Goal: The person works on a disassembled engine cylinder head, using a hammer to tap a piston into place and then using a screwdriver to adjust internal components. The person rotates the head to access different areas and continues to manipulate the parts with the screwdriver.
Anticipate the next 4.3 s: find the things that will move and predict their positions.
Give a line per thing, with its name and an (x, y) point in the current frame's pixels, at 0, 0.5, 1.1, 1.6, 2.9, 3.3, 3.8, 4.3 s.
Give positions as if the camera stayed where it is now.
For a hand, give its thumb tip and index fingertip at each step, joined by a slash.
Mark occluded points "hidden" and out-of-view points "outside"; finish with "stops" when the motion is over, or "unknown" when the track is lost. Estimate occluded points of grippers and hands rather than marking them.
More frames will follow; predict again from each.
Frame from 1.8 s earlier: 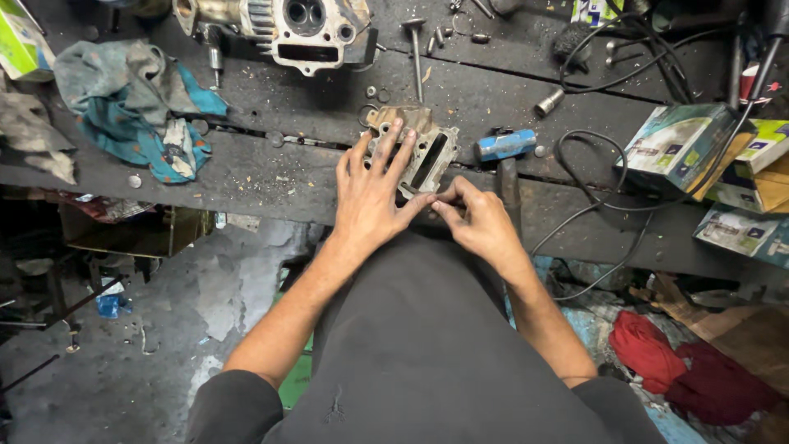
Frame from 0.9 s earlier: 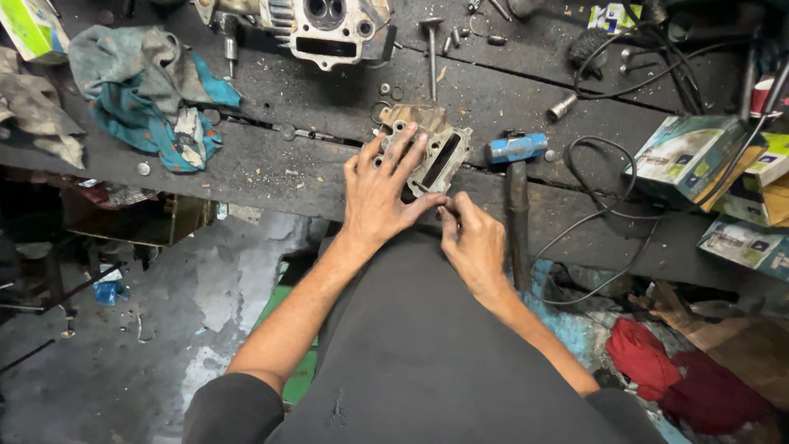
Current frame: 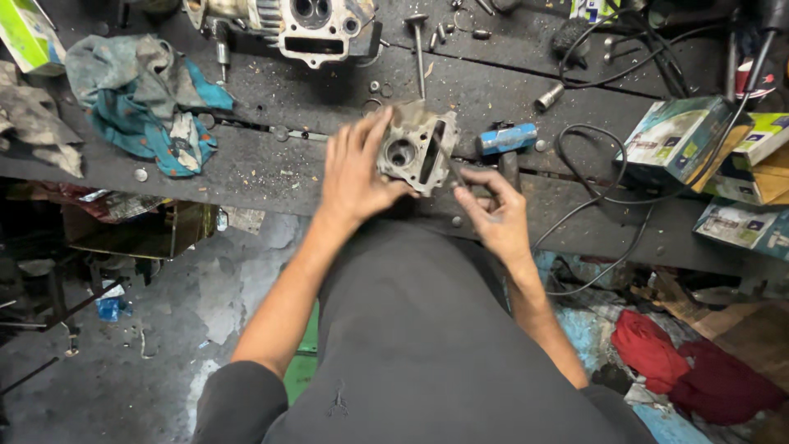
small metal cylinder head: (414, 148) (414, 161) (419, 163) (418, 165) (421, 157) (419, 159) (419, 153) (420, 161)
thin flat metal scraper tool: (457, 174) (439, 168) (432, 158) (441, 172) (433, 152) (435, 147) (436, 146) (438, 157)
left hand: (411, 191)/(386, 112) (390, 145)/(388, 131) (396, 117)/(394, 97) (397, 109)/(397, 91) (391, 115)/(400, 102) (389, 118)/(397, 107) (391, 110)/(379, 90) (390, 115)/(392, 100)
right hand: (458, 195)/(462, 176) (445, 192)/(450, 180) (442, 189)/(446, 171) (449, 191)/(452, 174) (441, 183)/(444, 168) stops

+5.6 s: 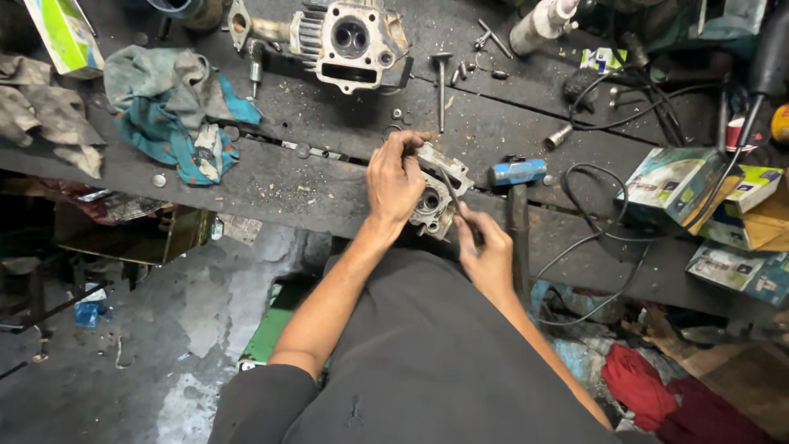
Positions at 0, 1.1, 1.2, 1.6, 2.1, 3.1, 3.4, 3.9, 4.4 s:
thin flat metal scraper tool: (454, 197) (457, 174) (462, 188) (447, 183) (462, 185) (455, 182) (453, 179) stops

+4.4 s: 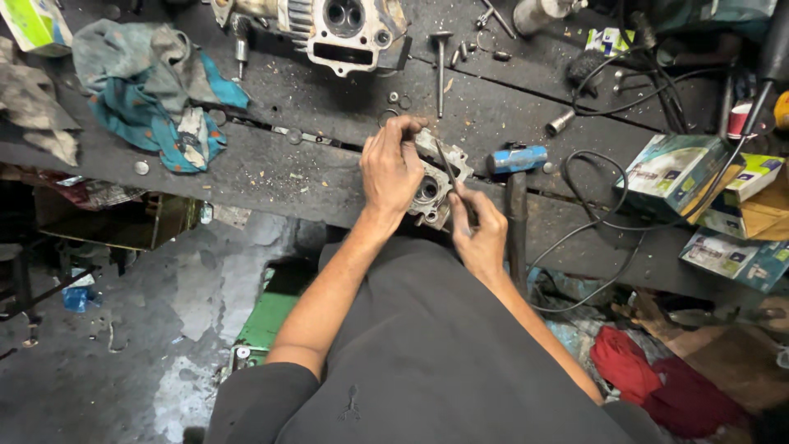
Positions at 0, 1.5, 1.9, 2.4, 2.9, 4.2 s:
thin flat metal scraper tool: (448, 168) (452, 185) (450, 177) (449, 178) (453, 191) (444, 165)

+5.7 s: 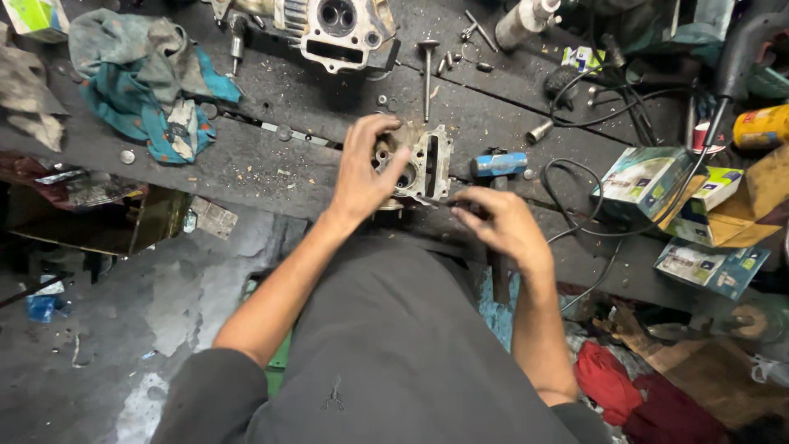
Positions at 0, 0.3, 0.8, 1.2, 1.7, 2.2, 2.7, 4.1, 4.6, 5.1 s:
small metal cylinder head: (413, 164) (416, 165) (412, 164) (412, 164) (416, 161) (414, 165) (413, 167) (423, 172) stops
thin flat metal scraper tool: (449, 205) (456, 188) (445, 185) (451, 158) (464, 168) (454, 170) (467, 146) (452, 177) (457, 177) (454, 186)
left hand: (405, 151)/(393, 121) (416, 220)/(396, 139) (378, 211)/(406, 128) (382, 212)/(403, 127) (385, 212)/(398, 117) (384, 213)/(397, 120) (380, 212)/(399, 122) (446, 169)/(430, 112) (456, 169)/(435, 122) (447, 177)/(435, 122)
right hand: (456, 212)/(457, 196) (465, 199)/(462, 188) (460, 181)/(457, 170) (465, 178)/(459, 166) (468, 172)/(466, 158) (467, 179)/(467, 167) (482, 153)/(486, 144) (443, 182)/(455, 182) (453, 182)/(463, 184) (448, 188)/(459, 188)

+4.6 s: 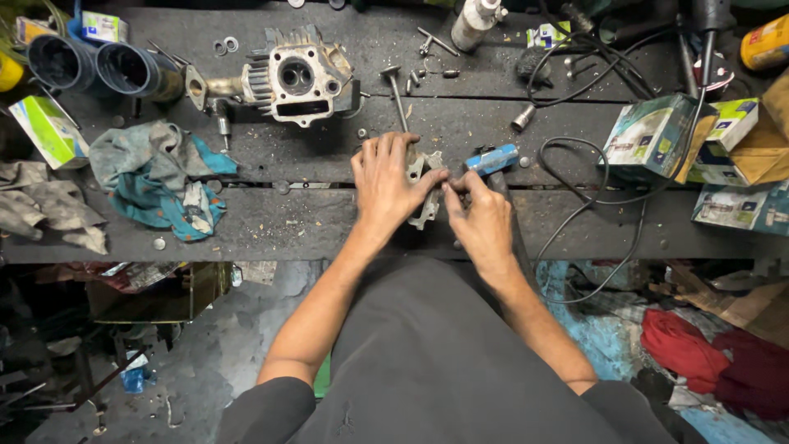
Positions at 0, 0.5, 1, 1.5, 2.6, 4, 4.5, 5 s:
left hand: (445, 175)/(413, 137) (439, 184)/(413, 137) (440, 187)/(415, 137) (443, 182)/(413, 138) (439, 196)/(408, 135) stops

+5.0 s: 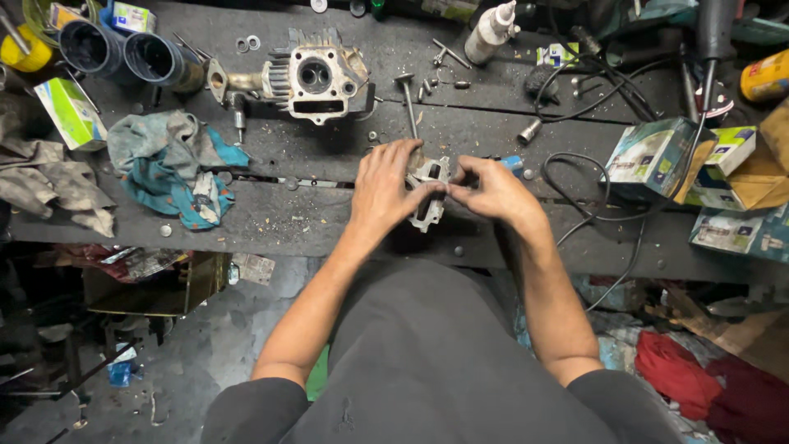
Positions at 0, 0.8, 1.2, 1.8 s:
small metal cylinder head: (422, 190) (413, 178) stops
thin flat metal scraper tool: (452, 184) (443, 207) (459, 188) (465, 175)
left hand: (440, 190)/(415, 139) (385, 228)/(408, 151) (451, 190)/(414, 135) (452, 173)/(425, 138)
right hand: (448, 193)/(457, 188) (459, 211)/(460, 198) (461, 198)/(464, 187) (463, 181)/(475, 172)

